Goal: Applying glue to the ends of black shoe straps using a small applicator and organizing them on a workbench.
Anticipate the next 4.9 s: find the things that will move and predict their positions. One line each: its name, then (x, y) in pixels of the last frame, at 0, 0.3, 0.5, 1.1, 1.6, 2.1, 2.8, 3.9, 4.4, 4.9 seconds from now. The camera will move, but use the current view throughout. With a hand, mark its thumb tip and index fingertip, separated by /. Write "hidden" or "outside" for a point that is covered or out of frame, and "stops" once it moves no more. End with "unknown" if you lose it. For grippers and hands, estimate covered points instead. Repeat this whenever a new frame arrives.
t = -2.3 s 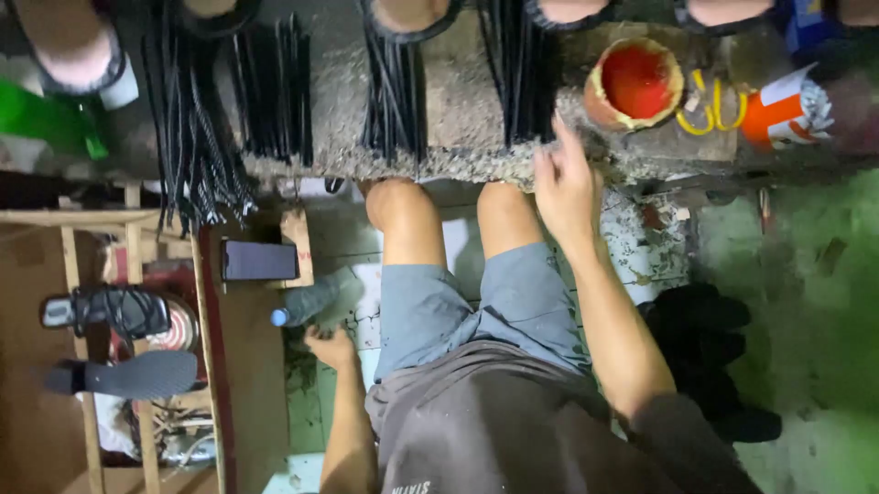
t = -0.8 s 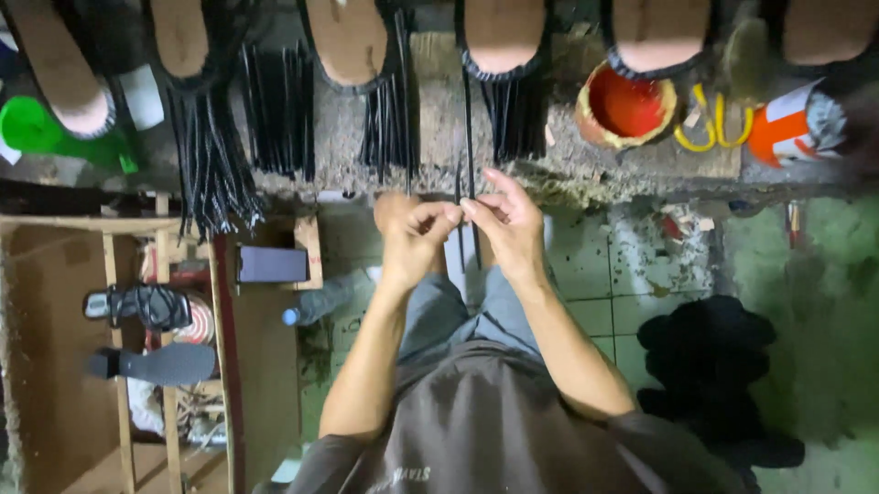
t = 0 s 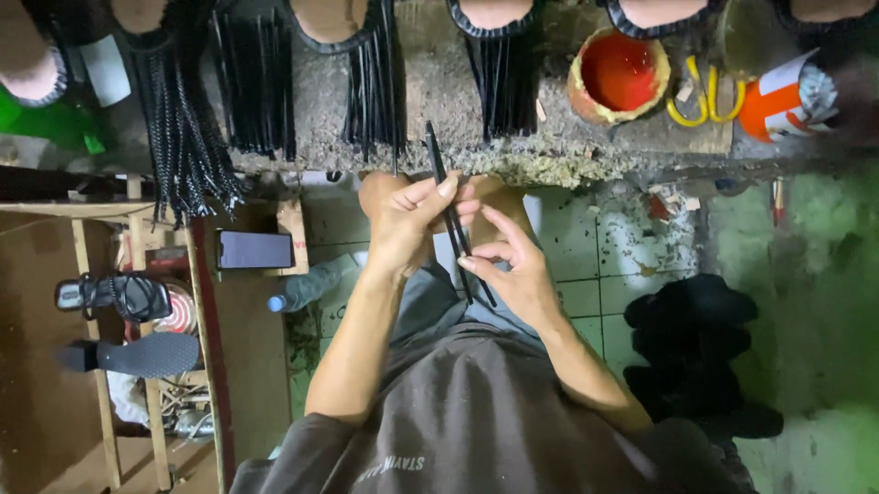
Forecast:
small bunch of black straps: (452, 217) (460, 242) (475, 256) (469, 258) (477, 258) (473, 262) (488, 270) (497, 276) (476, 236) (485, 240)
left hand: (456, 182)/(461, 176) (474, 205)/(478, 198) (491, 226)/(496, 216) (498, 230)/(500, 236) (260, 75)/(261, 85) (242, 76)/(241, 91) (276, 91)/(272, 96) (248, 74)/(238, 72) (470, 250)/(466, 240) (484, 259)/(479, 240)
right hand: (461, 264)/(484, 206) (470, 238)/(493, 178) (478, 203)/(507, 139) (469, 214)/(499, 154) (480, 223)/(502, 176) (476, 222)/(494, 183) (492, 228)/(503, 198) (500, 232)/(514, 201) (492, 199)/(517, 162) (492, 200)/(520, 158)

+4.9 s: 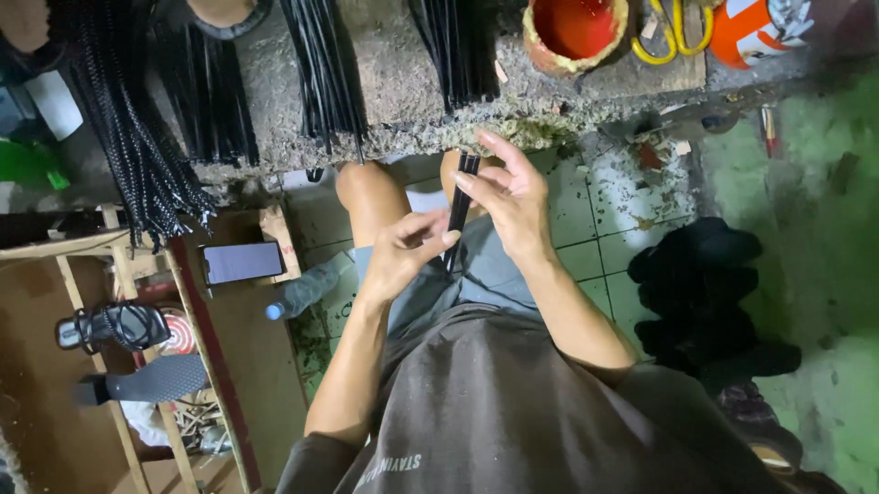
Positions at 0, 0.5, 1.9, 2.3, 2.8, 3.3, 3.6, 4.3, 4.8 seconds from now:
small bunch of black straps: (457, 215) (455, 242) (426, 247) (431, 260) (422, 265) (428, 255) (423, 207) (438, 246) (434, 240)
left hand: (461, 235)/(453, 216) (473, 214)/(476, 213) (446, 210)/(453, 191) (461, 221)/(469, 195) (445, 223)/(451, 197) (447, 219)/(450, 192) (406, 165)/(405, 154) (450, 248)/(450, 244) (448, 243)/(450, 240)
right hand: (456, 172)/(479, 124) (454, 198)/(503, 115) (581, 76)/(569, 109) (489, 191)/(465, 192) (483, 188)/(453, 198) (493, 152)/(463, 143) (420, 236)/(442, 166) (450, 230)/(433, 159) (433, 195)/(466, 125)

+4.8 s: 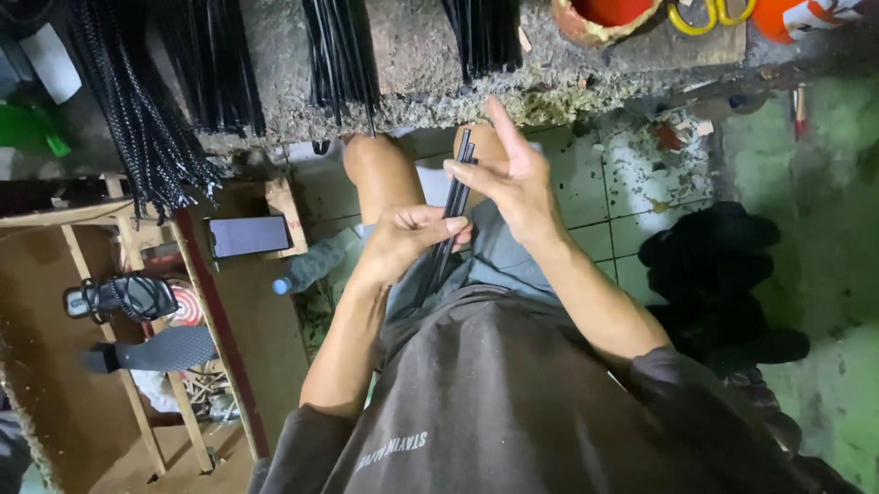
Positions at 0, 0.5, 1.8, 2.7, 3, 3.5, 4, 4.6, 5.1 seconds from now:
small bunch of black straps: (448, 220) (436, 245) (419, 258) (415, 256) (414, 256) (415, 256) (417, 254) (418, 247) (411, 248)
left hand: (462, 223)/(463, 220) (461, 212)/(464, 207) (453, 217)/(457, 197) (447, 216)/(450, 197) (445, 216)/(449, 198) (444, 218)/(449, 200) (444, 209)/(452, 201) (449, 204)/(453, 185) (441, 205)/(445, 187)
right hand: (448, 172)/(486, 97) (444, 187)/(488, 98) (477, 180)/(438, 191) (487, 176)/(443, 187) (495, 182)/(459, 194) (497, 168)/(466, 167) outside (473, 166)/(450, 169) (489, 161)/(459, 173)

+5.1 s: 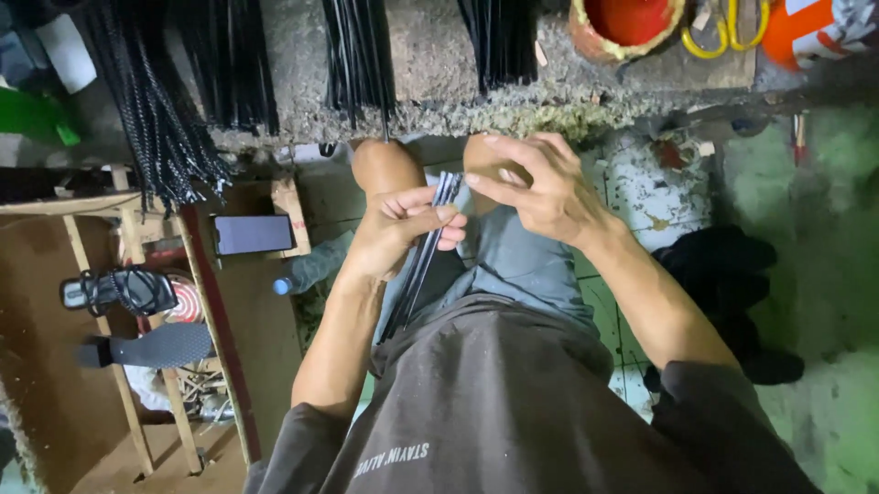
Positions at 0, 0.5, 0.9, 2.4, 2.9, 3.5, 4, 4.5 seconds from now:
small bunch of black straps: (422, 252) (441, 202) (455, 213) hidden hidden hidden hidden hidden
left hand: (454, 211)/(458, 194) (438, 169)/(431, 151) (432, 168)/(423, 148) (413, 198)/(409, 219) (410, 198)/(406, 219) (401, 195)/(405, 221) outside/(464, 9) (480, 96)/(484, 105)
right hand: (504, 171)/(474, 181) (455, 234)/(472, 163) (465, 254)/(483, 184) unknown

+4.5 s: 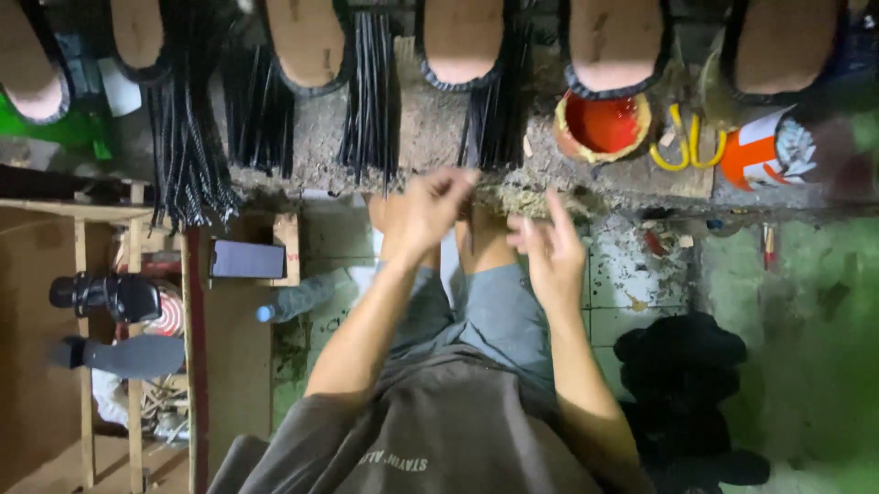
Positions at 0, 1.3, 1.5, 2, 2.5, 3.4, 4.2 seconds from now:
small bunch of black straps: (470, 192) (468, 238) (479, 217) (439, 234) (437, 264) (438, 278) (447, 253)
left hand: (473, 171)/(476, 178) (354, 110)/(353, 110) (410, 190)/(411, 189) (440, 229)/(437, 207) (448, 238)/(455, 230) (258, 117)/(257, 117) (436, 281)/(431, 272)
right hand: (526, 222)/(547, 190) (462, 236)/(486, 198) (468, 229)/(497, 193) (439, 254)/(473, 197) (438, 288)/(468, 219) (442, 244)/(478, 197) (455, 222)/(488, 181)

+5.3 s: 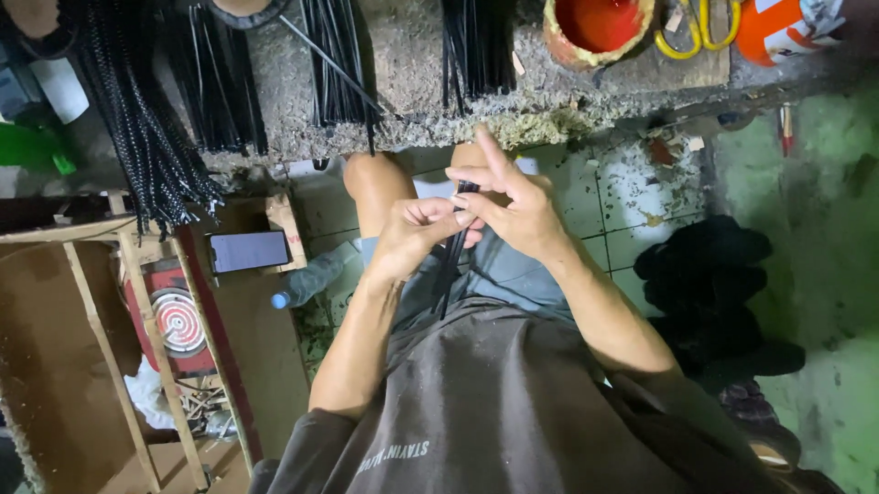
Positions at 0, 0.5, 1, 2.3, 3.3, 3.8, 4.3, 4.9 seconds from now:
small bunch of black straps: (455, 247) (443, 243) (441, 246) (442, 260) (457, 216) (456, 231) (444, 244) (444, 254)
left hand: (471, 212)/(472, 212) (465, 207)/(470, 223) (464, 207)/(467, 205) (466, 221)/(475, 218) (453, 231)/(456, 227) (458, 238)/(460, 237) (466, 221)/(468, 212) (468, 224)/(471, 210)
right hand: (461, 196)/(485, 122) (552, 54)/outside (595, 81)/(582, 95) (498, 160)/(481, 140) (470, 219)/(461, 165) (462, 177)/(501, 106) (451, 202)/(501, 114) (455, 197)/(485, 107)

